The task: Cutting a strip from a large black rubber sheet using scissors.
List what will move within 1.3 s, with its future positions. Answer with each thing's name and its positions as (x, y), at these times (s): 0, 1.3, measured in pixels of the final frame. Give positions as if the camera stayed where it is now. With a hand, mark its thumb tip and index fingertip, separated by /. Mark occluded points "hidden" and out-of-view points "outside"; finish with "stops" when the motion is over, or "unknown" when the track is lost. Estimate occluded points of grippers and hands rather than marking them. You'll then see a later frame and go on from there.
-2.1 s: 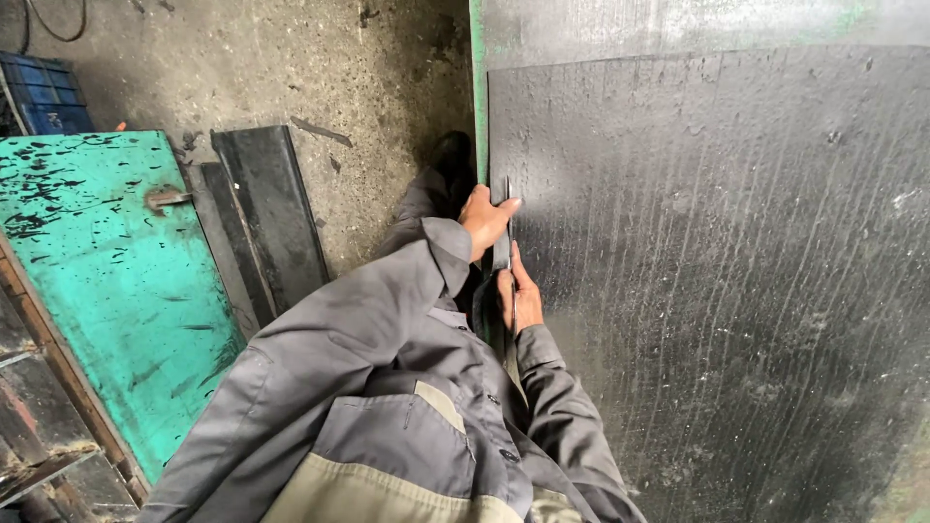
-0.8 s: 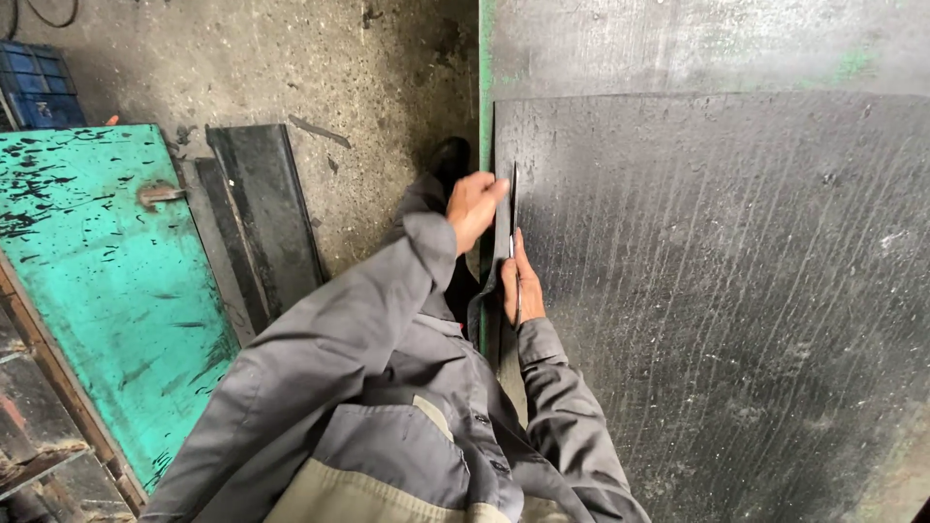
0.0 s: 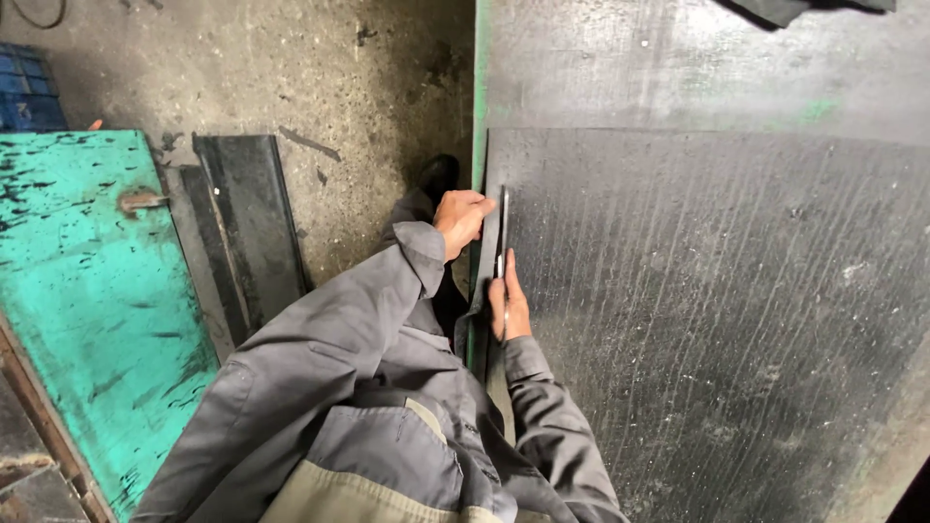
large metal scissors: (503, 257) (505, 226)
left hand: (492, 199)/(492, 204) (496, 161)/(498, 170)
right hand: (493, 277)/(512, 247) (494, 248)/(518, 219)

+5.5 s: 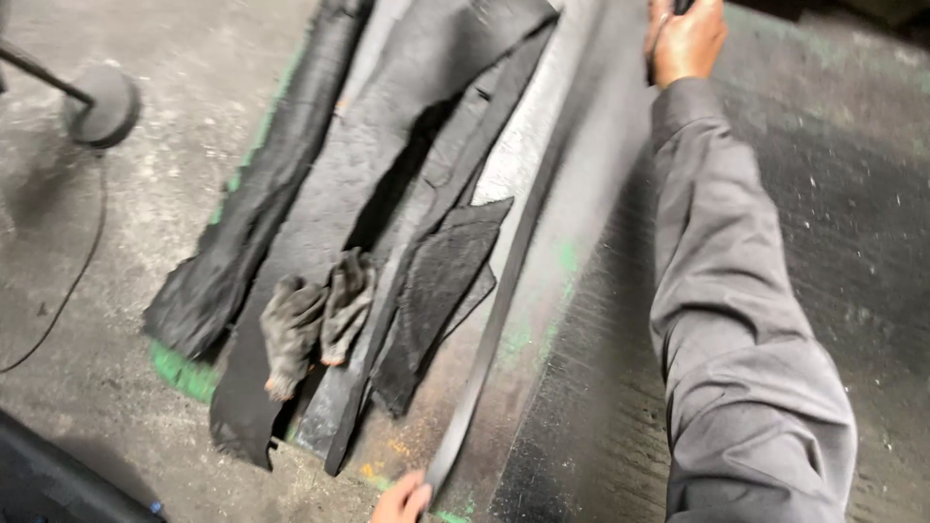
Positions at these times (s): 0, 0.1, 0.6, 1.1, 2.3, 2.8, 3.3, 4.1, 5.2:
large metal scissors: (668, 15) (668, 62) (560, 260) (637, 366) outside outside outside outside outside
long narrow black rubber strip: (525, 232) (530, 240) (503, 275) (495, 276) (480, 329) (480, 329) hidden hidden hidden
left hand: (425, 479)/(426, 466) (421, 472)/(420, 457) (407, 518)/(405, 514) (417, 480)/(399, 468) outside outside outside outside outside
right hand: (660, 22)/outside (647, 75)/(696, 42) (557, 292)/(584, 253) (612, 390)/(642, 360) outside outside outside outside outside

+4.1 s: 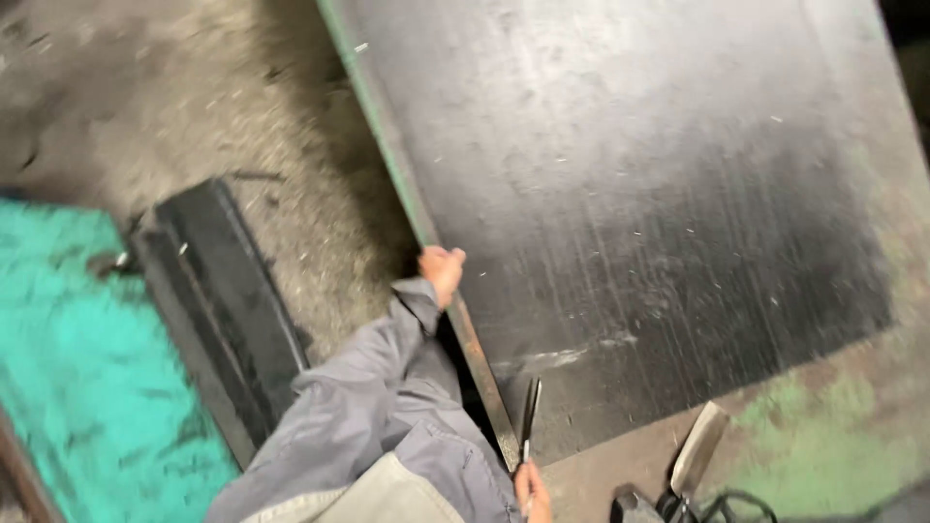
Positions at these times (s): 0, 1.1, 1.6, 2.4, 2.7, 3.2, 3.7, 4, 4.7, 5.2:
large metal scissors: (526, 443) outside (551, 507) (553, 504) (554, 503) (550, 499) (552, 496) (548, 485) (542, 478) (531, 444)
left hand: (459, 253)/(448, 255) (521, 446)/(513, 439) (522, 460)/(518, 460) (523, 459)/(517, 456) (525, 459)/(523, 457) (525, 460)/(529, 462) (524, 456)/(529, 457) (526, 460)/(529, 458) (521, 439)/(523, 445) (514, 432)/(518, 434)
right hand: (522, 465)/(521, 458) outside outside/(547, 500) outside/(544, 497) outside/(549, 494) (548, 521)/(549, 489) (548, 516)/(555, 475) (543, 504)/(548, 464) (541, 501)/(544, 465) (536, 474)/(534, 438)

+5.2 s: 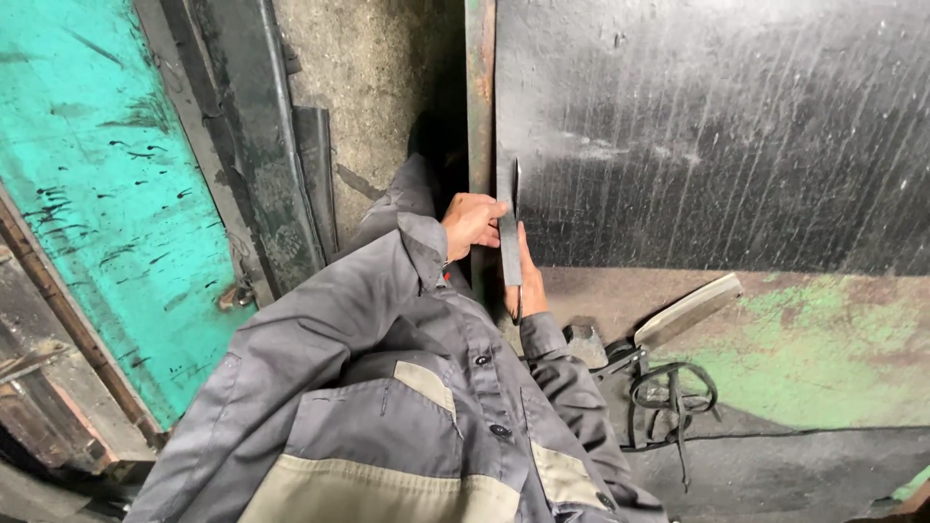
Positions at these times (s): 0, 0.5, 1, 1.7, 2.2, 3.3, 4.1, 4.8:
large metal scissors: (517, 225) (514, 218) (524, 189) (515, 157) (524, 157) (520, 128) (525, 80) (534, 76)
long narrow black rubber strip: (509, 240) (506, 225) (519, 228) (509, 207) (517, 207) (506, 183) (513, 156) (517, 137)
left hand: (504, 203)/(507, 210) (500, 198)/(504, 205) (509, 161)/(512, 173) (501, 155)/(505, 169) (508, 115)/(511, 129) (508, 77)/(508, 98) (509, 70)/(514, 89) (511, 8)/(515, 32)
right hand: (509, 256)/(523, 221) (507, 254)/(522, 217) (514, 239)/(531, 197) (506, 210)/(522, 173) (509, 211)/(527, 173) (500, 182)/(525, 140) (502, 136)/(529, 94) (514, 133)/(536, 96)

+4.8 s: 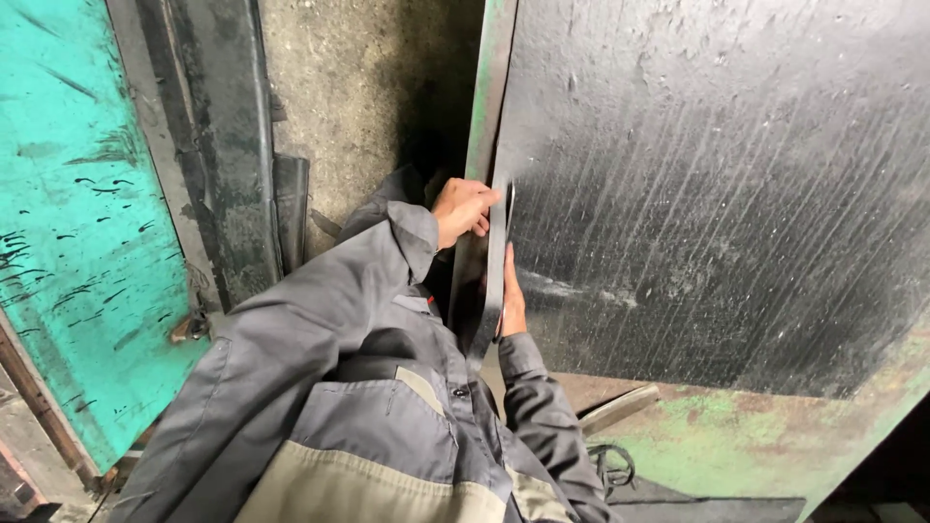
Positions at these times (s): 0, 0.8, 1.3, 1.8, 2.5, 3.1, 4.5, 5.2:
large metal scissors: (510, 230) (506, 208) (512, 201) (518, 169) (510, 173) (518, 126) (525, 87) (522, 96)
long narrow black rubber strip: (493, 291) (488, 273) (493, 260) (498, 240) (494, 226) (501, 200) (507, 151) (495, 139)
left hand: (497, 191)/(498, 204) (496, 194)/(498, 208) (502, 153)/(504, 166) (501, 156)/(505, 166) (509, 100)/(503, 120) (503, 109)/(503, 123) (512, 56)/(514, 74) (519, 2)/(517, 24)
right hand: (489, 275)/(510, 243) (484, 247)/(508, 215) (485, 250)/(510, 215) (515, 197)/(498, 181) (487, 216)/(513, 173) (495, 178)/(524, 131) (499, 131)/(524, 90) (506, 119)/(533, 77)

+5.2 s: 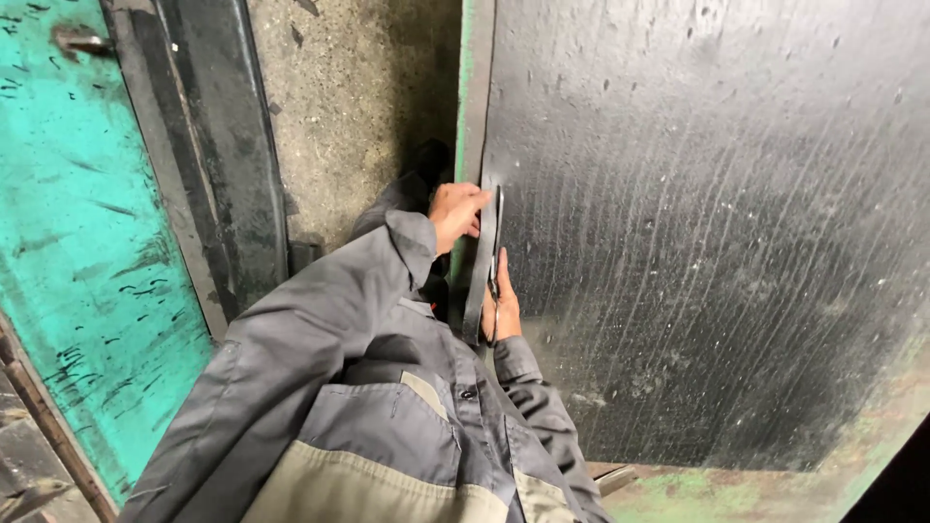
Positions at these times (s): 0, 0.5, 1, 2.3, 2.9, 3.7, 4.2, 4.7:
large metal scissors: (496, 261) (505, 230) (499, 238) (498, 203) (511, 169) (503, 154) (514, 113) (515, 114)
long narrow black rubber strip: (475, 298) (482, 278) (474, 275) (470, 237) (475, 209) (482, 164) (493, 151) (495, 140)
left hand: (488, 195)/(488, 204) (492, 199)/(495, 208) (491, 197)/(487, 207) (489, 150)/(489, 161) (497, 121)/(498, 132) (497, 94)/(494, 109) (499, 72)/(503, 82) (500, 67)/(503, 78)
right hand: (483, 280)/(504, 246) (490, 247)/(509, 215) (491, 249)/(504, 218) (488, 217)/(504, 183) (499, 193)/(520, 153) (493, 176)/(508, 136) (501, 135)/(520, 97) (495, 131)/(517, 94)

